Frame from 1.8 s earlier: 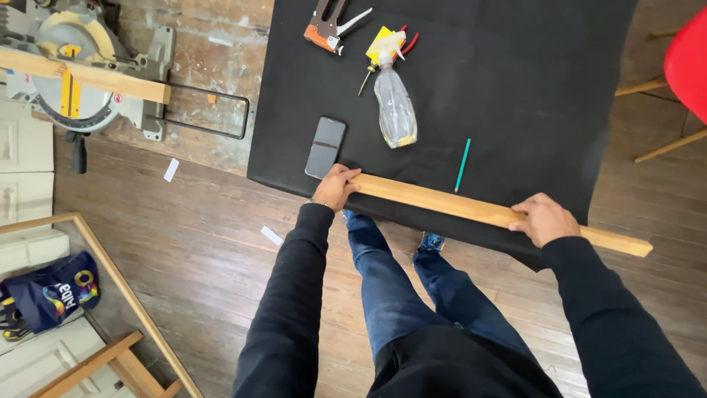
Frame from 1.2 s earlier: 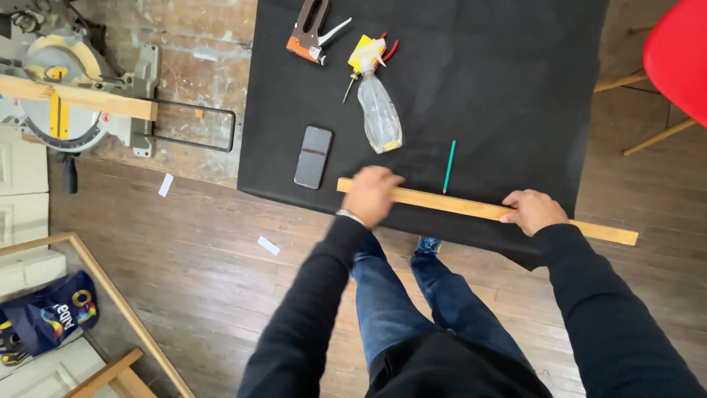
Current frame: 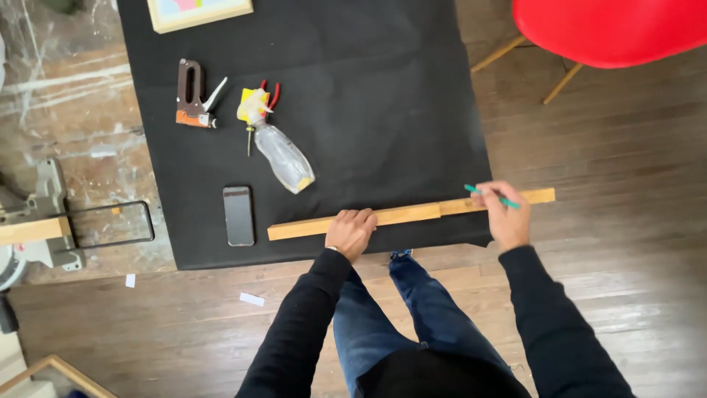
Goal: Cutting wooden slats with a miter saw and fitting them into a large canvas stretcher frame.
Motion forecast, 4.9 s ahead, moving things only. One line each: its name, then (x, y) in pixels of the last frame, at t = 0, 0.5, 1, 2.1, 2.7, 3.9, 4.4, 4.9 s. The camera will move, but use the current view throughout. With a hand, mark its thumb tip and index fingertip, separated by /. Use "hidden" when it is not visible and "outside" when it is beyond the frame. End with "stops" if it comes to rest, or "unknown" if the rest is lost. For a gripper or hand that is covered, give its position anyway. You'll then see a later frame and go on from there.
long wooden slat: (453, 207) (459, 206) (455, 207) (424, 224) (346, 316) outside outside outside
short wooden slat: (356, 221) (355, 221) (355, 220) (360, 204) (356, 202) hidden hidden hidden
green pencil: (492, 197) (458, 219) (457, 215) (404, 145) (404, 145) hidden hidden hidden
yellow and grey miter saw: (22, 227) (22, 227) (22, 227) (22, 227) (22, 227) (22, 227) (22, 227) outside
left hand: (373, 226)/(372, 220) (371, 223)/(372, 211) (372, 221)/(372, 209) (378, 208)/(379, 197) (334, 337)/(325, 318) outside outside outside
right hand: (481, 189)/(477, 187) (455, 214)/(454, 213) (449, 208)/(451, 209) (472, 234)/(464, 220) (444, 296)/(437, 276) (26, 263)/(27, 237) outside outside

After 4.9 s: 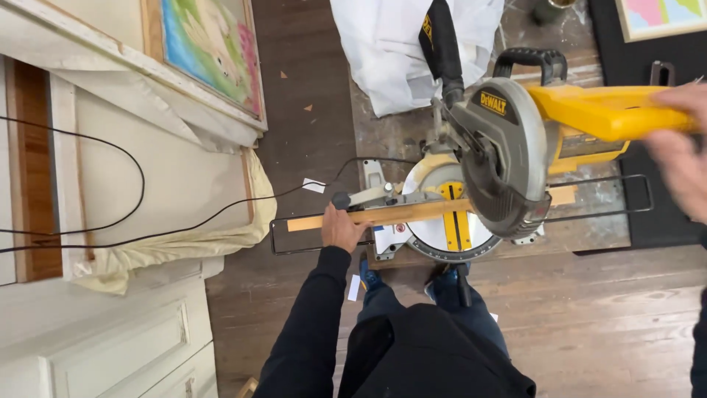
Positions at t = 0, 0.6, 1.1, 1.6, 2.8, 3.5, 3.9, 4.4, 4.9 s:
long wooden slat: (431, 209) (429, 213) (421, 214) (414, 212) (414, 210) (413, 209) (413, 209) (415, 203) (432, 206)
yellow and grey miter saw: (530, 144) (530, 161) (524, 207) (520, 214) (519, 213) (517, 211) (519, 211) (514, 207) (510, 211)
left hand: (372, 222)/(344, 202) (361, 226)/(347, 215) (358, 227)/(350, 211) (361, 225)/(356, 209) (361, 223)/(357, 209) (361, 223)/(357, 208) (362, 222)/(357, 208) (398, 237)/(391, 222) (415, 203)/(414, 189)
right hand: (642, 129)/(648, 106) (577, 156)/(608, 141) (541, 266)/(565, 240) (537, 273)/(560, 251) (536, 274)/(557, 254) (535, 271)/(558, 251) (536, 271)/(560, 254) (530, 267)/(552, 246) (532, 273)/(555, 247)

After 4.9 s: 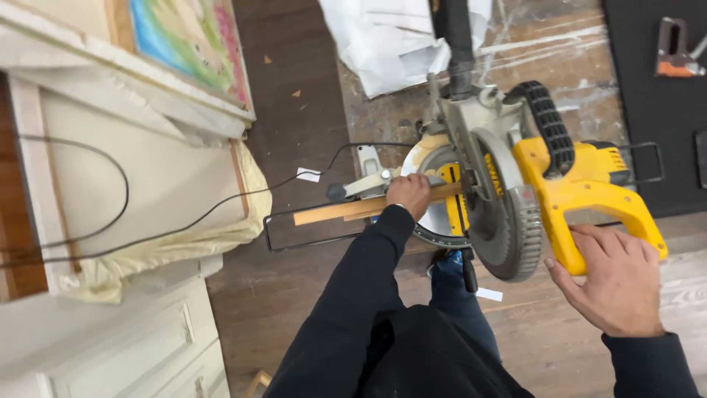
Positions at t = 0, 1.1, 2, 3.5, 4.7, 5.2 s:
long wooden slat: (437, 192) (437, 195) (435, 192) (438, 189) (382, 204) (389, 200)
yellow and grey miter saw: (519, 193) (532, 192) (530, 189) (518, 194) (539, 135) (554, 118)
left hand: (420, 191)/(418, 176) (421, 193)/(419, 177) (420, 190)/(419, 174) (423, 186)/(420, 171) (426, 203)/(426, 185) (333, 219)/(328, 205)
right hand: (552, 263)/(575, 234) (583, 249)/(593, 237) (575, 261)/(576, 245) (558, 270)/(561, 240) (638, 119)/(662, 80) (663, 130)/(703, 62)

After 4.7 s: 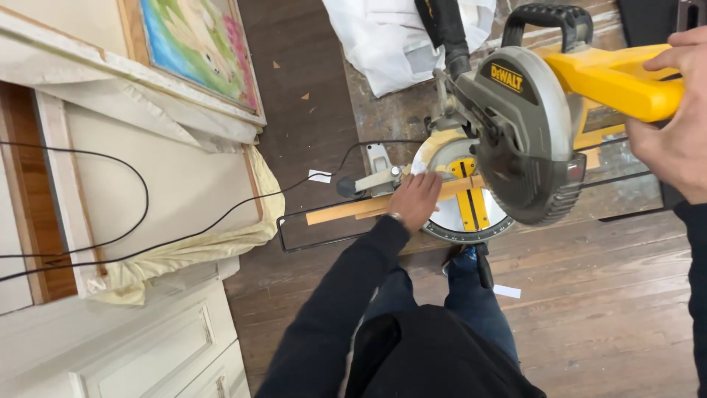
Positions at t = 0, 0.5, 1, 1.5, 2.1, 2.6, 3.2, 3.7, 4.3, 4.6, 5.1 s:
long wooden slat: (387, 203) (395, 199) (544, 289) outside outside outside outside outside outside outside outside
yellow and grey miter saw: (541, 127) (543, 111) (515, 223) stops
left hand: (431, 201)/(429, 182) (340, 219)/(334, 206) (444, 298)/(444, 279) outside outside outside outside outside outside outside outside
right hand: (639, 107)/(658, 65) (660, 116)/(694, 45) (661, 260)/(640, 250) outside outside outside outside outside outside outside outside

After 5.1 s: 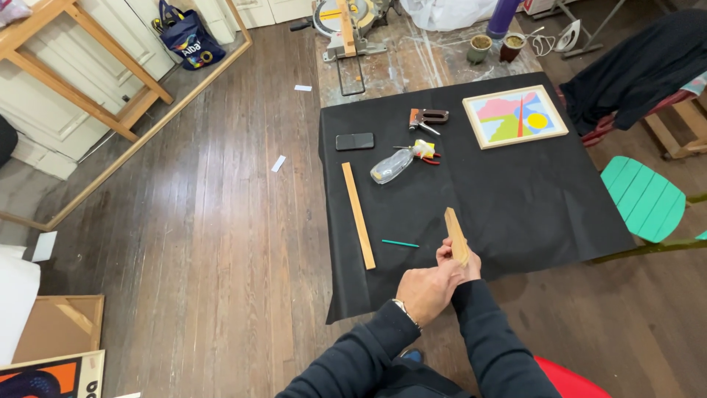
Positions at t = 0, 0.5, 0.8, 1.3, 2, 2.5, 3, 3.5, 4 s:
long wooden slat: (457, 237) (469, 231) (481, 244) (523, 264) (689, 275) outside outside outside outside
left hand: (460, 276)/(454, 269) (456, 265)/(444, 252) (411, 240)/(408, 238) (436, 219)/(437, 225) (600, 204)/(614, 197) outside outside outside outside
right hand: (463, 237)/(451, 236) (478, 239)/(461, 237) (503, 245)/(490, 243) (562, 282)/(554, 281) outside outside outside outside outside

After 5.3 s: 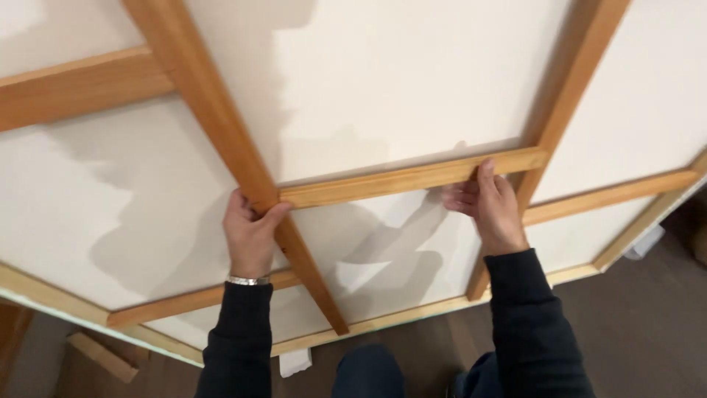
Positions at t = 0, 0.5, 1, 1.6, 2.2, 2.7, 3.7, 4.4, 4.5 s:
long wooden slat: (411, 178) (405, 175) (408, 175) (428, 169) (436, 175) (437, 181) (420, 166) (387, 167) (386, 170)
left hand: (285, 203)/(265, 185) (273, 202)/(254, 186) (277, 197)/(260, 183) (292, 183)/(278, 169) (297, 181)/(285, 167) (303, 179)/(289, 163) (287, 179)/(269, 164) (253, 186)/(235, 173) (251, 188)/(232, 175)
right hand: (489, 160)/(466, 175) (551, 145)/(520, 144) (559, 158)/(534, 140) (579, 156)/(564, 131) (592, 163)/(577, 140) (593, 177)/(580, 154) (578, 149)/(554, 137) (535, 146)/(532, 155) (531, 145)/(536, 149)

